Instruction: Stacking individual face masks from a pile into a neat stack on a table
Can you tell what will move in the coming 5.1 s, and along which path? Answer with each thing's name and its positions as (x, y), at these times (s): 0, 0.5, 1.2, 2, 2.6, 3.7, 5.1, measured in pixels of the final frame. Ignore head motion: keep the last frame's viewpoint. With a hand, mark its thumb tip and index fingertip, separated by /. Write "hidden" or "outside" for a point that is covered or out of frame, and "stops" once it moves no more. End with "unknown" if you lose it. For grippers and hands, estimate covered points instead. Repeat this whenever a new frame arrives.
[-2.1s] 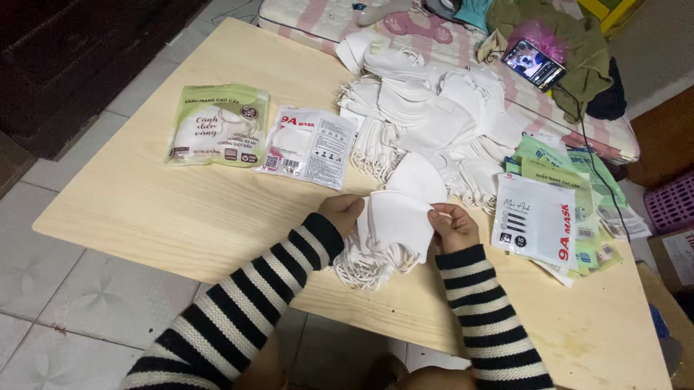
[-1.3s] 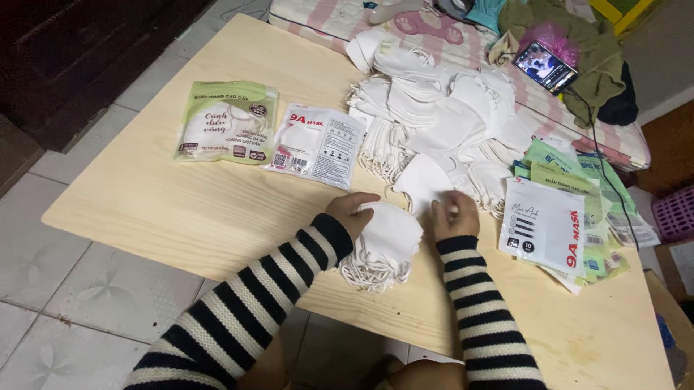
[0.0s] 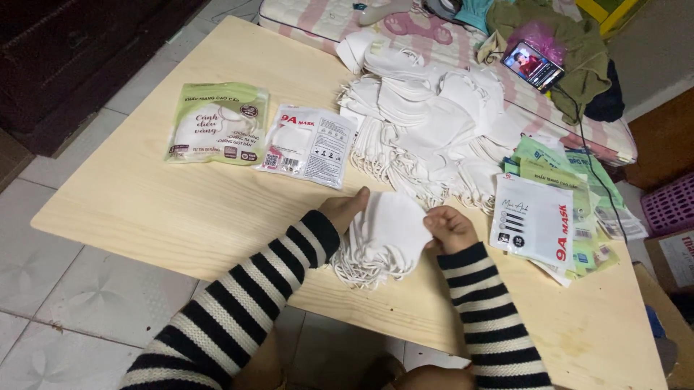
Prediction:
stack of white face masks: (374, 251) (374, 251) (374, 251) (419, 179) (426, 174) stops
bunch of white face masks: (393, 225) (399, 221) (378, 204) (369, 200) (364, 211) (375, 233) (372, 235)
white face mask: hidden hidden hidden hidden (429, 198) (380, 228) hidden
left hand: (365, 190)/(362, 204) (366, 203)/(364, 199) (360, 183)/(356, 190) (347, 178)/(344, 173) (348, 184)/(354, 180) (368, 207)/(375, 209) (361, 199)/(370, 202)
right hand: (425, 220)/(429, 216) (438, 214)/(439, 210) (414, 208)/(416, 203) (428, 190)/(448, 159) (433, 202)/(444, 194) (382, 216)/(385, 208) (391, 224)/(396, 221)

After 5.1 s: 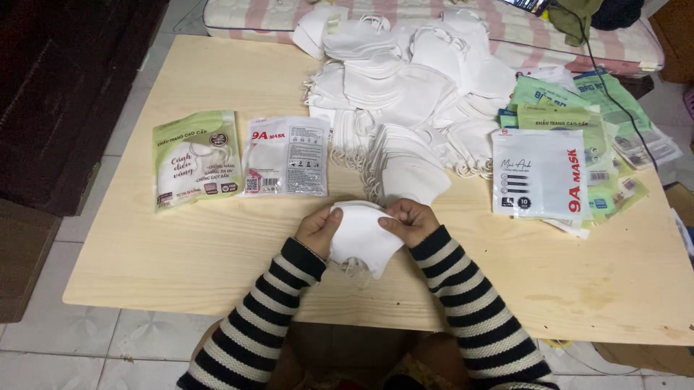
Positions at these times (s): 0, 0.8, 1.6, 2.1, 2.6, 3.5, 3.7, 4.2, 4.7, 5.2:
white face mask: (415, 180) (406, 193) (359, 230) hidden hidden hidden hidden hidden hidden hidden
white face mask: hidden hidden hidden hidden hidden (406, 183) (406, 183) (405, 194) (366, 234) hidden
left hand: (341, 207)/(352, 207) (329, 203)/(338, 205) (331, 196)/(342, 198) (346, 211)/(349, 210) (340, 212)/(343, 210) (343, 215)/(346, 200) (345, 219)/(349, 201) (350, 215)/(353, 216) (347, 213)/(350, 218) (351, 220)/(354, 218)
right hand: (380, 221)/(386, 215) (421, 190)/(429, 184) (374, 213)/(374, 212) (418, 192)/(441, 165) (432, 181)/(438, 182) (417, 195)/(439, 171) (420, 194)/(440, 171) (422, 181)/(437, 180) (382, 208)/(387, 202) (420, 196)/(436, 178)

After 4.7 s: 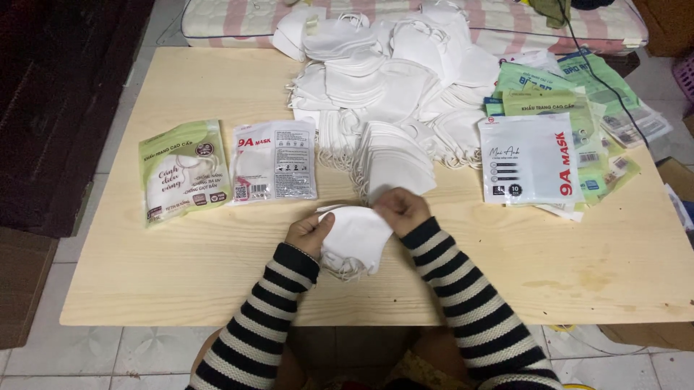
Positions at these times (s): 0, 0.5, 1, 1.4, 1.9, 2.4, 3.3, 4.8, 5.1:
white face mask: (400, 173) (400, 173) (394, 183) (393, 182) (388, 214) (355, 231) hidden hidden hidden
white face mask: hidden hidden hidden hidden hidden (399, 172) (393, 179) (360, 232) hidden
left hand: (336, 213)/(339, 218) (341, 220)/(343, 218) (327, 211)/(333, 204) (337, 217)/(341, 215) (325, 213)/(333, 213) (319, 212)/(329, 214) (339, 217)/(344, 217) stops
right hand: (371, 206)/(376, 199) (408, 191)/(424, 171) (416, 183)/(424, 182) (415, 183)/(424, 174) (411, 193)/(414, 178) (375, 211)/(377, 200) (411, 187)/(428, 164) (407, 188)/(424, 164) (411, 188)/(423, 170)

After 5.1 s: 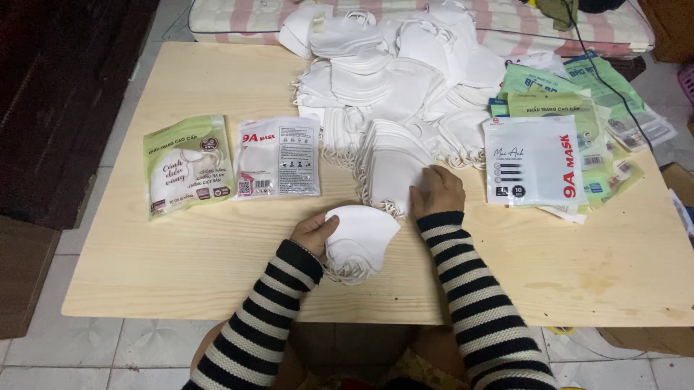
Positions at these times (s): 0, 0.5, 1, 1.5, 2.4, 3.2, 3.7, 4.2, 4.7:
white face mask: (396, 179) (395, 188) (358, 231) hidden hidden hidden hidden hidden hidden
white face mask: hidden hidden (400, 174) (400, 174) (395, 179) (359, 227) hidden hidden hidden
white face mask: hidden hidden hidden hidden hidden (397, 174) (397, 174) (394, 177) (370, 215)
left hand: (341, 216)/(343, 213) (340, 215)/(341, 212) (336, 212)/(339, 209) (337, 215)/(341, 212) (340, 217)/(343, 216) (325, 205)/(334, 208) (341, 215)/(342, 212) (341, 216)/(341, 214) (336, 210)/(338, 208)
right hand: (414, 188)/(427, 170) (428, 170)/(436, 170) (373, 213)/(379, 209) (409, 192)/(425, 169) (417, 186)/(427, 172) (381, 219)/(385, 215) (409, 191)/(428, 172) (422, 176)/(430, 172) (399, 200)/(404, 190)

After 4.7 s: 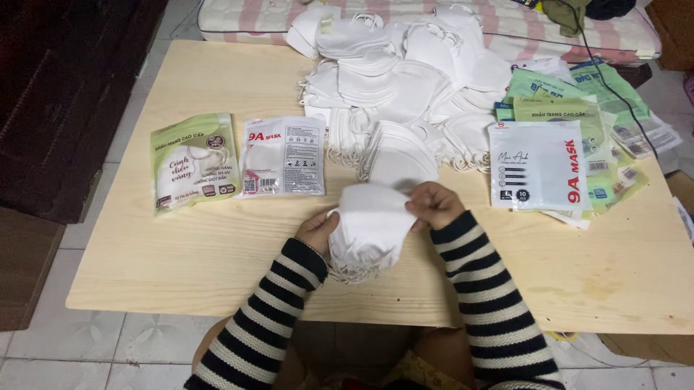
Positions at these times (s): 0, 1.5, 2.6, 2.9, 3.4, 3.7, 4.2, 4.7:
white face mask: hidden (397, 177) (363, 225) hidden hidden hidden hidden hidden
white face mask: hidden hidden (398, 174) (398, 174) (395, 178) (398, 177) (365, 224) hidden
left hand: (341, 211)/(343, 210) (346, 217)/(347, 211) (344, 210)/(346, 209) (348, 217)/(346, 207) (347, 226)/(355, 214) (346, 226)/(355, 215) (345, 212)/(345, 212) (345, 220)/(346, 219)
right hand: (404, 202)/(409, 193) (411, 190)/(425, 172) (387, 212)/(393, 210) (411, 192)/(429, 172) (412, 191)/(424, 185) (427, 181)/(433, 177) (385, 214)/(391, 204) (421, 185)/(431, 180)

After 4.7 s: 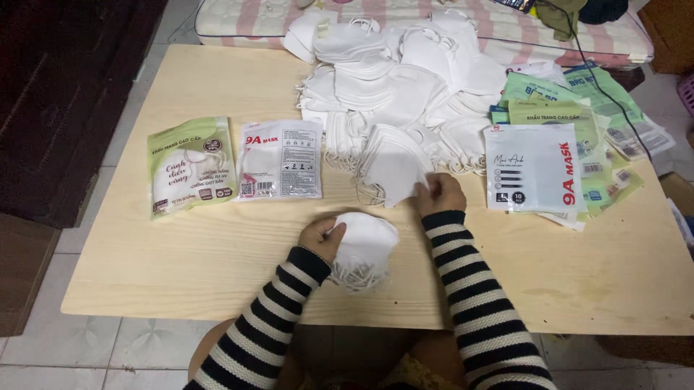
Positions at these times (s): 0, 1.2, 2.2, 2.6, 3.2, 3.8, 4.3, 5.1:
bunch of white face masks: (363, 248) (362, 237) (359, 242) (352, 239) (361, 233) (361, 243) stops
white face mask: (395, 177) (367, 222) hidden hidden hidden hidden hidden hidden
white face mask: hidden (397, 168) (367, 217) (385, 209) (364, 217) hidden hidden hidden
white face mask: hidden hidden hidden hidden (397, 166) (406, 173) (362, 222) (367, 227)
left hand: (342, 222)/(344, 221) (336, 209)/(341, 201) (328, 205)/(333, 200) (325, 206)/(330, 201) (324, 210)/(328, 204) (339, 214)/(342, 208) (333, 207)/(339, 202) (340, 214)/(343, 209)
right hand: (418, 186)/(428, 182) (409, 188)/(425, 176) (390, 203)/(395, 198) (402, 191)/(406, 186) (411, 185)/(425, 177) (437, 171)/(440, 169) (390, 210)/(395, 207) (407, 184)/(425, 173)

